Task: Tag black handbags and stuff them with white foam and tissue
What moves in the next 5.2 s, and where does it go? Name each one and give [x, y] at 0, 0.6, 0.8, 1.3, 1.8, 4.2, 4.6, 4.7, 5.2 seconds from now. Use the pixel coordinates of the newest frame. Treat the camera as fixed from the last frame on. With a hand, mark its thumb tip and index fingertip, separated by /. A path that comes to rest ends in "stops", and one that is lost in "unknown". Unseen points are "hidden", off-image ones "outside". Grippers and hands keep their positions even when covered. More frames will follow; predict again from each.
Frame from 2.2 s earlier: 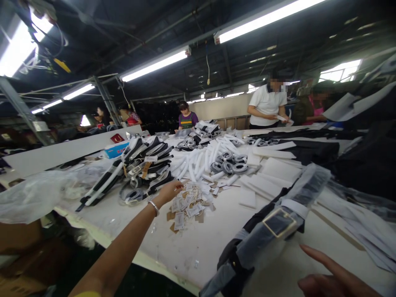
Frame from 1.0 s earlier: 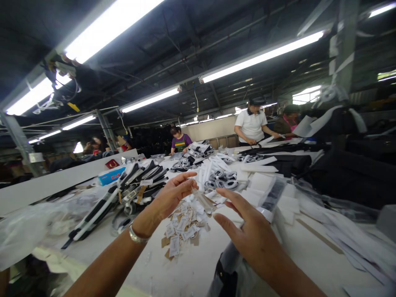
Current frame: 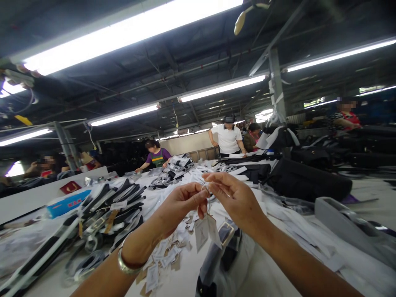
paper hang tag with string: [206, 231] [232, 217] [239, 229] [269, 284] [237, 259] hidden [199, 269] [198, 272] [193, 293]
black handbag with wrapped strap: [222, 254] [222, 254] [222, 254] [222, 254] [217, 265] hidden [218, 253] [218, 253] [221, 265]
left hand: [209, 191]/[209, 200] [219, 186]/[221, 188] [220, 188]/[223, 189] [208, 227]/[210, 230] [222, 262]/[223, 258] unknown
right hand: [209, 185]/[206, 182] [223, 215]/[226, 191] [230, 218]/[220, 209] [250, 267]/[243, 274] [221, 249]/[223, 272] unknown

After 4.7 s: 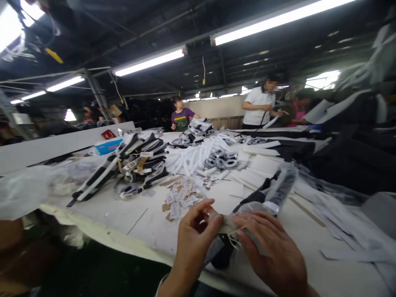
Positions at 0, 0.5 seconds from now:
paper hang tag with string: [226, 224] [220, 239]
black handbag with wrapped strap: [251, 216] [247, 224]
left hand: [221, 217]/[214, 202] [215, 238]/[204, 222]
right hand: [244, 232]/[239, 224] [252, 224]/[256, 200]

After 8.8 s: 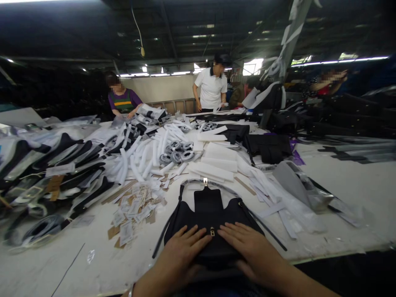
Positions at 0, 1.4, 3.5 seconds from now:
black handbag with wrapped strap: [210, 231] [211, 224] [209, 202]
left hand: [199, 264]/[213, 237] [208, 255]/[216, 247] unknown
right hand: [239, 261]/[217, 234] [205, 223]/[213, 232] [232, 147]/[235, 146]

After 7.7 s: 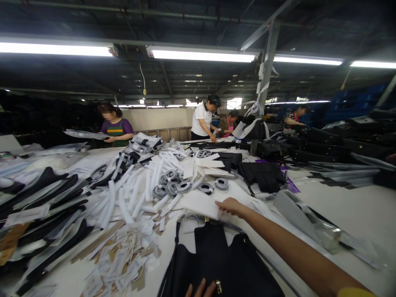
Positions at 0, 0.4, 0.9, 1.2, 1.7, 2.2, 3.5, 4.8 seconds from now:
black handbag with wrapped strap: [217, 271] [217, 271] [217, 271] [217, 271] [216, 289] [217, 286] stops
white tissue sheet: [201, 204] [206, 190] [209, 205] [214, 199] [215, 273] [215, 278] [218, 278] [219, 279]
right hand: [216, 203]/[218, 204] [217, 176]/[219, 175] [214, 223]/[213, 227] [232, 220]/[217, 205] outside/[207, 280] outside/[210, 271] outside/[212, 273] outside

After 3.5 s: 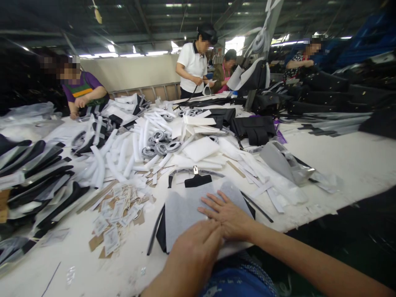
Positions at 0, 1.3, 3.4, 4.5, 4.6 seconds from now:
black handbag with wrapped strap: [201, 216] [201, 216] [199, 196] [204, 216] [204, 216]
white tissue sheet: [201, 213] [203, 213] [199, 195] [204, 212] [204, 217]
left hand: [214, 241]/[223, 230] [200, 230]/[204, 212] [190, 192]/[190, 192] [204, 234]/[204, 204] [203, 233]/[205, 207]
right hand: [209, 227]/[198, 210] [212, 226]/[206, 224] [212, 188]/[208, 188] [212, 215]/[205, 195] [212, 215]/[205, 196]

